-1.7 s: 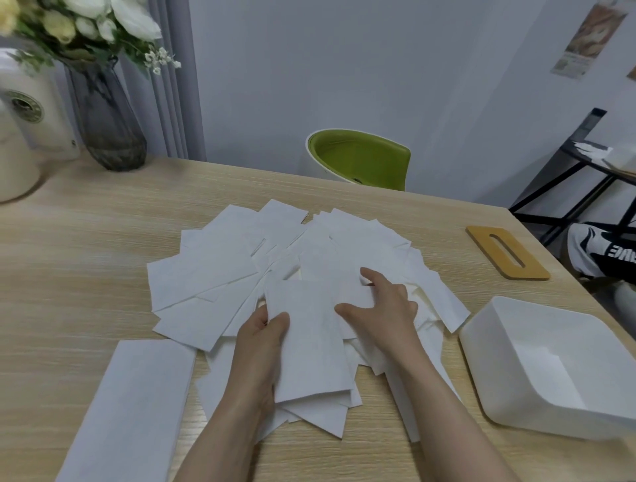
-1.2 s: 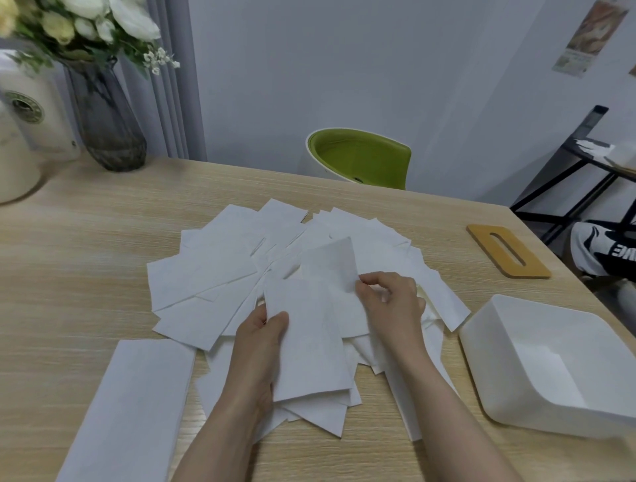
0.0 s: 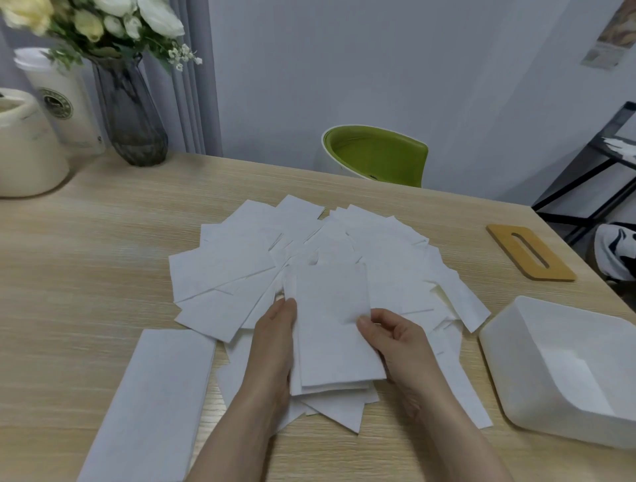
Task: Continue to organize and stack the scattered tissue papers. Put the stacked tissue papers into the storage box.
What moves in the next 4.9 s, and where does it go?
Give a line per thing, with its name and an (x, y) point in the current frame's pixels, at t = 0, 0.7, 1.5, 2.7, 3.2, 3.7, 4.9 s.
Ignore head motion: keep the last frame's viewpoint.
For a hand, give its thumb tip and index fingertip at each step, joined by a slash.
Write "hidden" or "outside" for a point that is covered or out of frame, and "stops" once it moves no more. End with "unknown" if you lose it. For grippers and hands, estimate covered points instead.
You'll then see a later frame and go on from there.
stack of white tissues: (328, 333) (330, 330) (372, 297) (605, 353) (584, 382) (579, 383) (579, 383)
left hand: (295, 301)/(314, 303) (306, 296)/(319, 285) (340, 284)/(327, 256) (559, 342)/(573, 323) (554, 340)/(533, 355) (554, 340)/(560, 325) (327, 307)/(341, 290)
right hand: (356, 321)/(348, 322) (350, 317)/(362, 282) (417, 322)/(412, 304) outside (620, 366)/(601, 362) (619, 358)/(594, 321) (382, 316)/(401, 290)

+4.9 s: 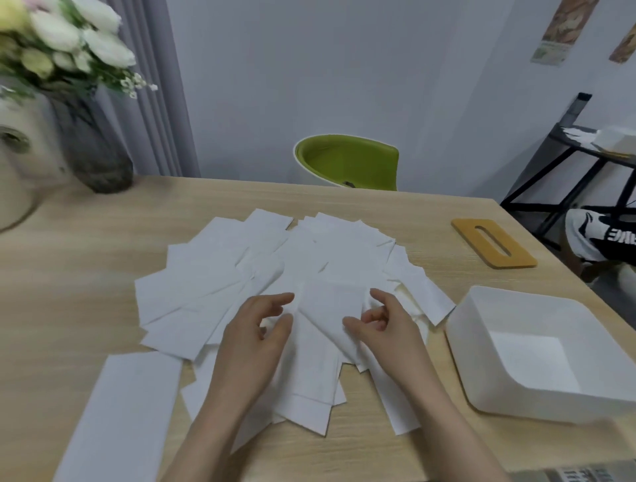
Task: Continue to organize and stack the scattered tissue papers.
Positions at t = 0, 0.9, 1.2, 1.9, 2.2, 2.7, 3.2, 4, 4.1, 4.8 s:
stack of white tissues: (333, 316) (324, 327) (276, 325) (261, 345) (264, 347) (279, 352) (275, 351) (276, 352) (275, 353) (123, 363)
white tissue sheet: hidden hidden (322, 350) (312, 345) (314, 345) (328, 342) (333, 320) hidden hidden hidden
left hand: (288, 315)/(298, 297) (302, 303)/(307, 305) (258, 307)/(259, 308) (239, 333)/(243, 324) (241, 332)/(247, 325) (248, 337)/(254, 319) (239, 337)/(254, 324) (235, 321)/(254, 322) (245, 326)/(255, 322) (80, 353)/(82, 334)
right hand: (344, 318)/(362, 291) (333, 306)/(329, 297) (336, 312)/(334, 312) (318, 350)/(332, 320) (323, 343)/(323, 315) (343, 322)/(335, 307) (360, 307)/(353, 285) (293, 338)/(280, 315) (290, 340)/(279, 316) (171, 376)/(168, 356)

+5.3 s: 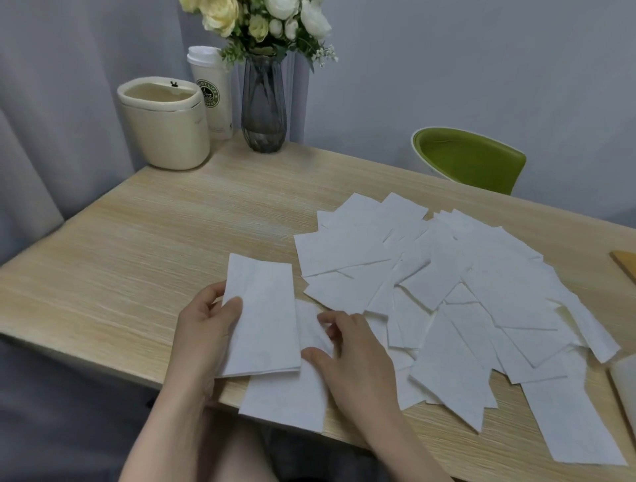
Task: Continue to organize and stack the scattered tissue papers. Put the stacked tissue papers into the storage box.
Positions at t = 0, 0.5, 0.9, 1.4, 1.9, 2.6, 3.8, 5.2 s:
stack of white tissues: (260, 316) (275, 312) (366, 308) (435, 314) (450, 324) (464, 314) (606, 328) outside
white tissue sheet: (293, 383) (362, 329) (426, 303) hidden hidden hidden hidden hidden
left hand: (238, 298)/(240, 282) (251, 294)/(253, 280) (344, 291)/(359, 278) (388, 290)/(409, 282) (413, 290)/(426, 280) (433, 284)/(437, 275) (535, 317)/(556, 297) outside
right hand: (305, 345)/(314, 312) (373, 295)/(366, 282) (444, 282)/(444, 260) (452, 305)/(455, 283) (463, 305)/(496, 267) (470, 337)/(506, 294) (624, 349)/(631, 326) outside

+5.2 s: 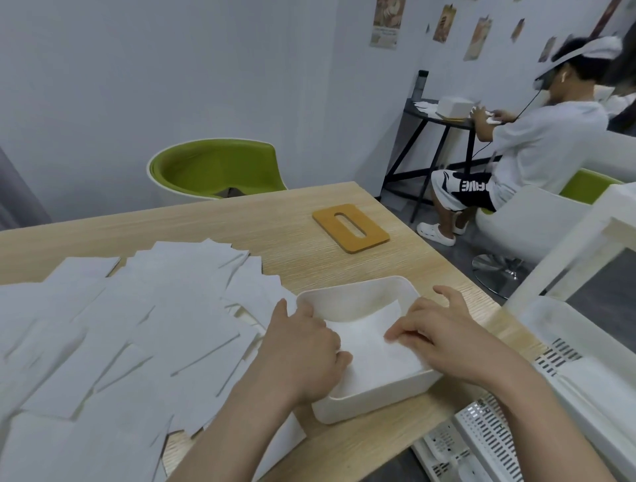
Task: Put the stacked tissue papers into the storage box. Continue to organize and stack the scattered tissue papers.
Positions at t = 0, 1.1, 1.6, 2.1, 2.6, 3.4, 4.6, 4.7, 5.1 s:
stack of white tissues: (368, 350) (336, 367) stops
stack of white tissues: hidden hidden (190, 320) (190, 320) (186, 313) (167, 379) (142, 419) stops
left hand: (345, 341)/(326, 353) (296, 319)/(314, 311) (137, 373)/(156, 361) (104, 394)/(119, 379) (116, 401)/(129, 376) (129, 395)/(150, 393) (91, 410)/(113, 401) (89, 408)/(112, 404) (92, 416)/(111, 402)
right hand: (396, 325)/(379, 330) (334, 327)/(327, 319) (238, 370)/(230, 359) (186, 373)/(178, 336) (183, 354)/(173, 356) (111, 466)/(112, 456) (231, 355)/(227, 373) (220, 371)/(197, 364) (234, 354)/(223, 348)

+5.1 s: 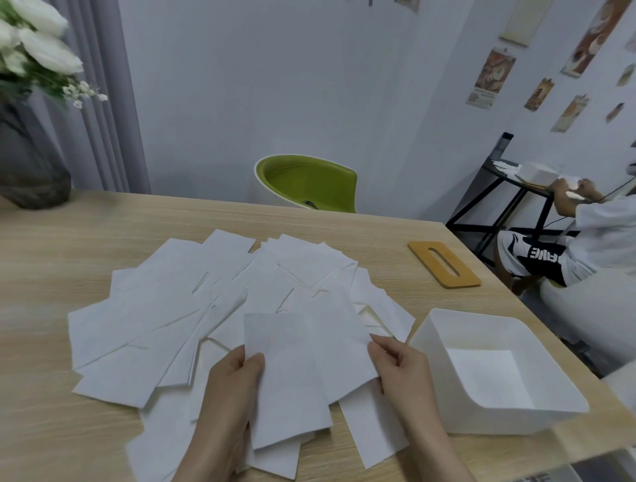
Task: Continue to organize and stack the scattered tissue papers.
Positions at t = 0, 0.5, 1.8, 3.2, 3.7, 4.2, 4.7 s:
white tissue sheet: (340, 344) (313, 359) hidden hidden hidden hidden hidden
white tissue sheet: hidden hidden (333, 348) (359, 336) (295, 373) hidden hidden
left hand: (262, 360)/(279, 353) (265, 354)/(284, 350) (254, 341)/(264, 340) (253, 344)/(271, 341) (245, 338)/(264, 336) (252, 335)/(255, 338) (278, 345)/(287, 330)
right hand: (370, 345)/(358, 337) (344, 366)/(337, 363) (342, 351)/(355, 327) (385, 345)/(382, 344) (324, 377)/(317, 372) (309, 376)/(321, 339) (291, 384)/(315, 333)

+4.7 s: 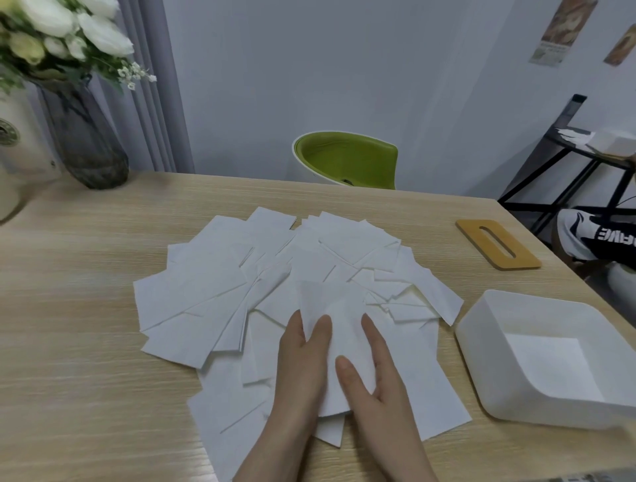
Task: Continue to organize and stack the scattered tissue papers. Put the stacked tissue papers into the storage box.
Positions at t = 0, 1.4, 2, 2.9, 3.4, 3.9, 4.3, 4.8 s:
stack of white tissues: (336, 346) (342, 319) (400, 303) (564, 351) (552, 366) stops
left hand: (323, 319)/(331, 305) (302, 316)/(298, 298) (357, 302)/(350, 257) (544, 338)/(538, 344) (528, 343)/(489, 353) (534, 344)/(516, 347) (488, 316)/(496, 293) (357, 333)/(374, 323)
right hand: (337, 357)/(360, 309) (363, 336)/(379, 291) (439, 317)/(436, 293) (590, 348)/(579, 351) (573, 353)/(555, 354) (570, 345)/(560, 368) (553, 327)/(538, 320) (400, 318)/(403, 290)

